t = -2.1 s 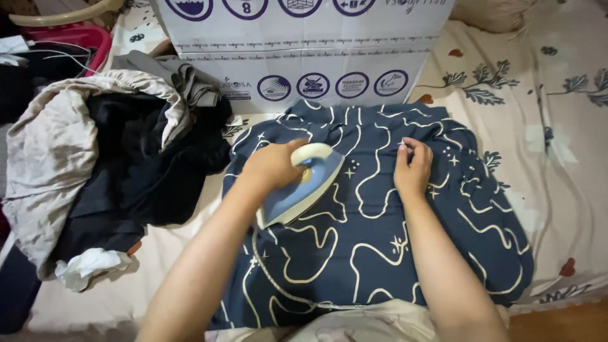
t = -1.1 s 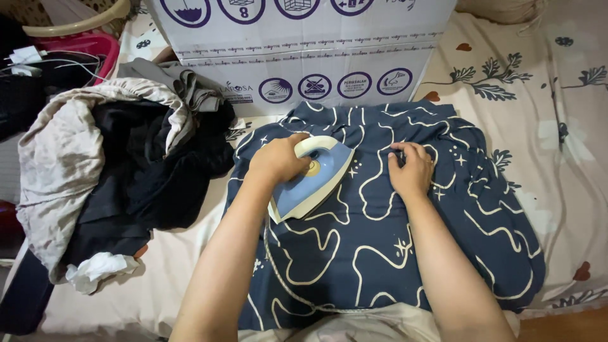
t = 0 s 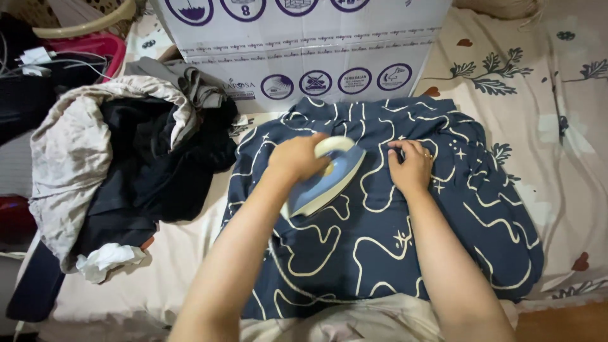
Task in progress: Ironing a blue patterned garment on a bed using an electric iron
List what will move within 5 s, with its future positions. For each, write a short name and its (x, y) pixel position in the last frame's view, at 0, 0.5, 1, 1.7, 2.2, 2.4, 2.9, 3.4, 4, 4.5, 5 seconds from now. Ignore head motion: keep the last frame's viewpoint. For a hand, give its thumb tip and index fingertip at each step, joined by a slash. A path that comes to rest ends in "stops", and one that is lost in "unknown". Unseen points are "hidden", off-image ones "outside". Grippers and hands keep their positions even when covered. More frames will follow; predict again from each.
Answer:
blue and white electric iron: (323, 174) (299, 199) (334, 170) (329, 170) (329, 171) (329, 171) (328, 170) (328, 170) (299, 196) (301, 191) (322, 173)
left hand: (329, 161)/(327, 142) (300, 187)/(301, 160) (334, 159)/(333, 138) (329, 158)/(325, 138) (328, 158)/(324, 139) (328, 158)/(323, 139) (327, 158)/(322, 139) (327, 158)/(323, 139) (303, 181)/(313, 149) (304, 178)/(311, 149) (323, 163)/(324, 137)

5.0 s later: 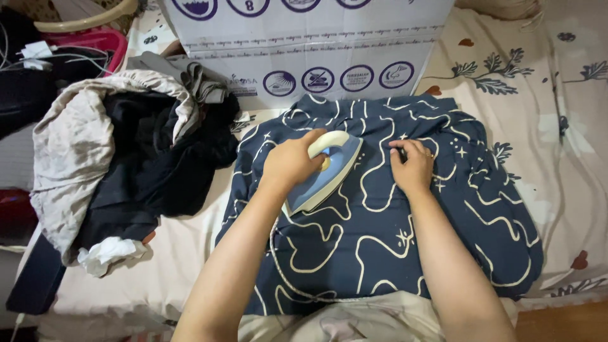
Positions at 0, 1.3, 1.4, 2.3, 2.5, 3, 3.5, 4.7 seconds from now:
left hand: (324, 160)/(325, 133) (321, 159)/(318, 135) (320, 159)/(318, 135) (335, 162)/(343, 139) (323, 158)/(329, 135) (323, 171)/(338, 140) (319, 160)/(321, 136) (326, 163)/(333, 136)

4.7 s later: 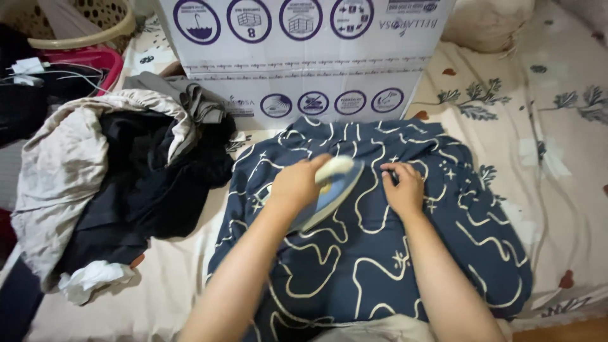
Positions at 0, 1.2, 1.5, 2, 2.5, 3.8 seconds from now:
blue and white electric iron: (323, 193) (287, 221) (269, 232) (336, 185) stops
left hand: (322, 184)/(329, 157) (289, 211)/(296, 187) (266, 221)/(276, 198) (334, 175)/(336, 157) (332, 176)/(329, 158) (328, 180)/(327, 158)

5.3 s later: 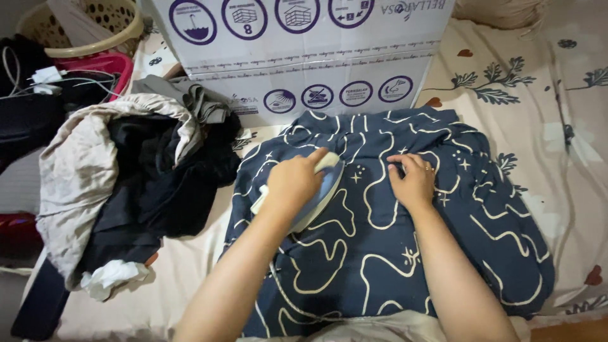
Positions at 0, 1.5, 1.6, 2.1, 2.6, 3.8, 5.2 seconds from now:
blue and white electric iron: (312, 192) (324, 180) (323, 180) (324, 181) (323, 181) (291, 215) (292, 227)
left hand: (320, 174)/(325, 151) (327, 166)/(331, 139) (327, 166)/(330, 140) (325, 167)/(328, 141) (326, 166)/(327, 141) (293, 199)/(301, 171) (297, 215)/(304, 184)

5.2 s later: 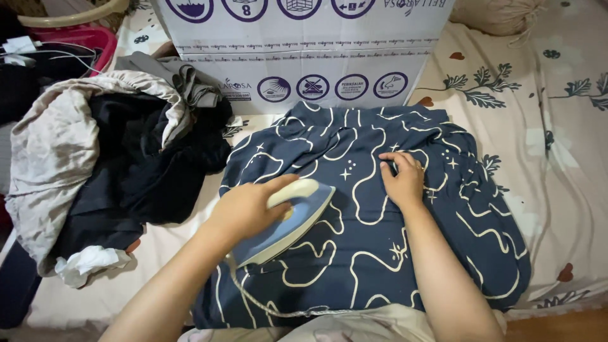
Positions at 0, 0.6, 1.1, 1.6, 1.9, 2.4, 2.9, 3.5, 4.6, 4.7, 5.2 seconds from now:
blue and white electric iron: (283, 219) (330, 179) (282, 213) (297, 199) (332, 183) (331, 185) (268, 189) (291, 212) (280, 199) (308, 189) (372, 189)
left hand: (289, 207)/(297, 176) (340, 163)/(344, 140) (284, 196)/(292, 168) (305, 179)/(310, 157) (341, 165)/(345, 142) (333, 167)/(337, 142) (257, 168)/(253, 145) (295, 196)/(292, 166) (260, 166)/(258, 148) (260, 166)/(259, 149) (284, 143)/(282, 125)
right hand: (384, 164)/(381, 157) (382, 165)/(381, 158) (384, 165)/(381, 157) (383, 164)/(381, 157) (382, 164)/(380, 157) (383, 164)/(381, 156) (385, 164)/(381, 157) (384, 164)/(381, 158) (272, 172)/(298, 171) (295, 171)/(320, 165) (363, 182)/(387, 176)

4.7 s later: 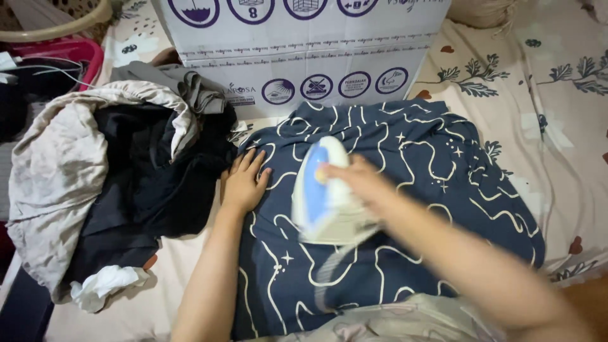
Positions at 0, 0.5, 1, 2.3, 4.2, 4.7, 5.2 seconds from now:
blue and white electric iron: (328, 190) (387, 185) (375, 158) (365, 192) (352, 177) (350, 178) (355, 186)
left hand: (269, 171)/(266, 154) (290, 147)/(287, 128) (284, 151)/(287, 135) (278, 188)/(279, 172) (277, 188)/(256, 168) unknown
right hand: (316, 173)/(335, 165) (378, 179)/(400, 171) (372, 153)/(376, 138) (367, 184)/(365, 168) (350, 161)/(361, 152) (350, 162)/(365, 155) (358, 176)/(368, 160)

